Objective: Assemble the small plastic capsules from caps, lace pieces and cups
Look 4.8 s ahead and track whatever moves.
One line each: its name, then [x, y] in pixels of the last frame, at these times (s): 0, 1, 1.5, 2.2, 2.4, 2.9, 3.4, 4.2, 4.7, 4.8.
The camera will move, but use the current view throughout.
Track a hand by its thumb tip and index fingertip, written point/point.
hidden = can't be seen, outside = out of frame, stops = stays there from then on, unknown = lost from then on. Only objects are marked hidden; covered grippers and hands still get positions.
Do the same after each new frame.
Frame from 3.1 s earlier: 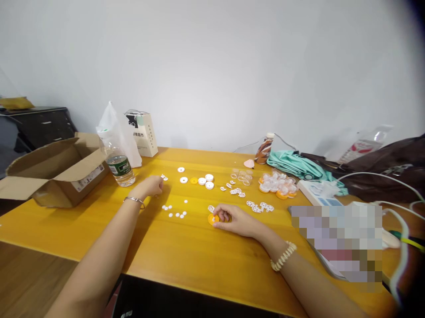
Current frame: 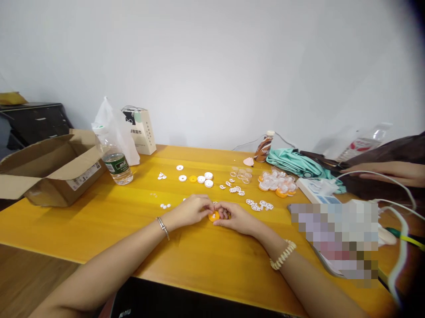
left hand: [213, 211]/[214, 213] [212, 212]/[211, 215] [211, 212]/[211, 214] [213, 216]/[212, 215] [213, 216]/[212, 215] [214, 215]/[212, 215] [215, 216]/[213, 216] [187, 201]/[186, 199] [185, 198]/[185, 198] [184, 198]/[185, 199]
right hand: [214, 223]/[213, 215] [214, 212]/[212, 211] [214, 213]/[212, 211] [215, 212]/[213, 212] [217, 214]/[213, 212] [214, 221]/[216, 215] stops

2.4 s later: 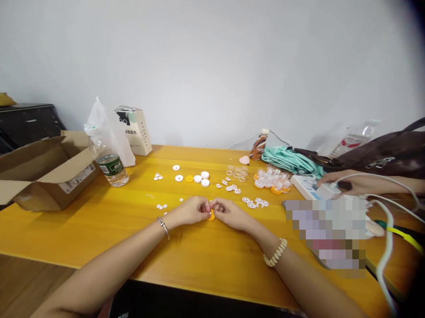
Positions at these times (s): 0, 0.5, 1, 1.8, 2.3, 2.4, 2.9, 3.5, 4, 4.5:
left hand: [209, 215]/[208, 215] [211, 215]/[209, 215] [211, 215]/[210, 216] [183, 202]/[183, 200] [181, 198]/[182, 199] [180, 198]/[181, 199] [187, 199]/[191, 200] [208, 214]/[210, 215] [206, 218]/[213, 215] [178, 214]/[178, 209]
right hand: [214, 214]/[210, 211] [211, 221]/[212, 214] stops

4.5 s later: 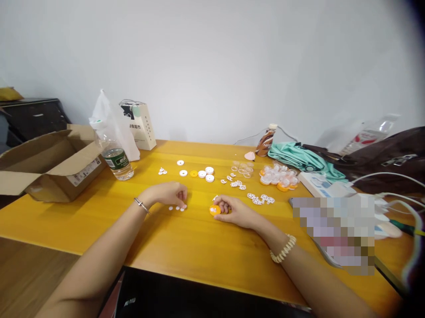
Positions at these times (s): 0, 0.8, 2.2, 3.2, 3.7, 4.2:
orange round cap: [215, 209] [214, 211] [215, 211] [217, 199] stops
small white plastic disc: [185, 207] [210, 199] hidden hidden hidden hidden
left hand: [183, 208]/[183, 203] [208, 200]/[210, 200] [216, 216]/[215, 210] [216, 206]/[220, 198] [214, 201]/[214, 202] [216, 205]/[216, 206]
right hand: [215, 217]/[214, 207] [216, 202]/[215, 198] [223, 215]/[220, 219] [220, 204]/[221, 193] [218, 201]/[218, 196] [221, 198]/[220, 195]

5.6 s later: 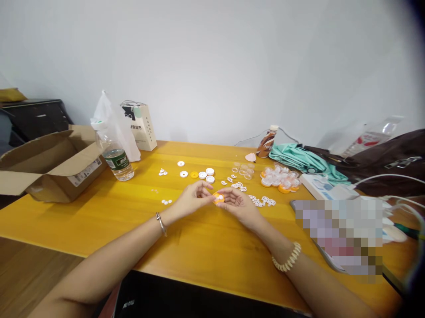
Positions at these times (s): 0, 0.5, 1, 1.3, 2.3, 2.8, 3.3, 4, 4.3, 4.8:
white round plastic cup: [203, 175] [202, 175] [207, 182] [211, 189] [216, 196] [214, 199] [213, 199] [211, 199] [202, 213] [201, 220]
left hand: [214, 195]/[212, 188] [205, 177]/[206, 171] [206, 184]/[210, 175] [211, 191]/[215, 183] [218, 199]/[220, 194] [218, 202]/[218, 199] [214, 203]/[220, 199] [214, 202]/[217, 201] [204, 218]/[205, 214] [209, 204]/[212, 200]

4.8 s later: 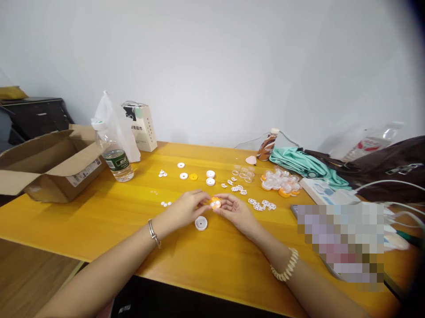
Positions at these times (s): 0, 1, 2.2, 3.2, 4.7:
white round plastic cup: [201, 223] [201, 223] [207, 199] [209, 200] [214, 207]
left hand: [209, 207]/[212, 203] [212, 208]/[215, 208] [207, 202]/[211, 194] [209, 204]/[212, 195] [207, 211]/[221, 200]

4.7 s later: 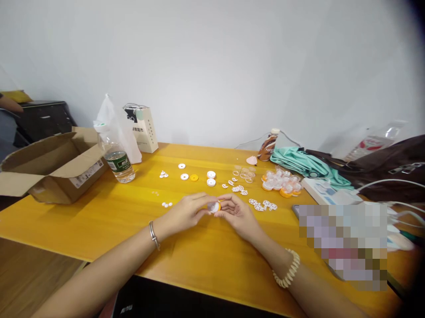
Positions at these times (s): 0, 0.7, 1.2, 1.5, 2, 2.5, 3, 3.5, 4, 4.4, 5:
white round plastic cup: [214, 208] [213, 205] [214, 206] [210, 203] [194, 222] stops
left hand: [208, 211]/[222, 201] [211, 209]/[221, 198] [206, 209]/[221, 199] [208, 206]/[218, 196] [201, 230]/[204, 219] [212, 208]/[209, 209] [212, 210]/[210, 209] [211, 205]/[211, 204] [213, 207]/[206, 199] stops

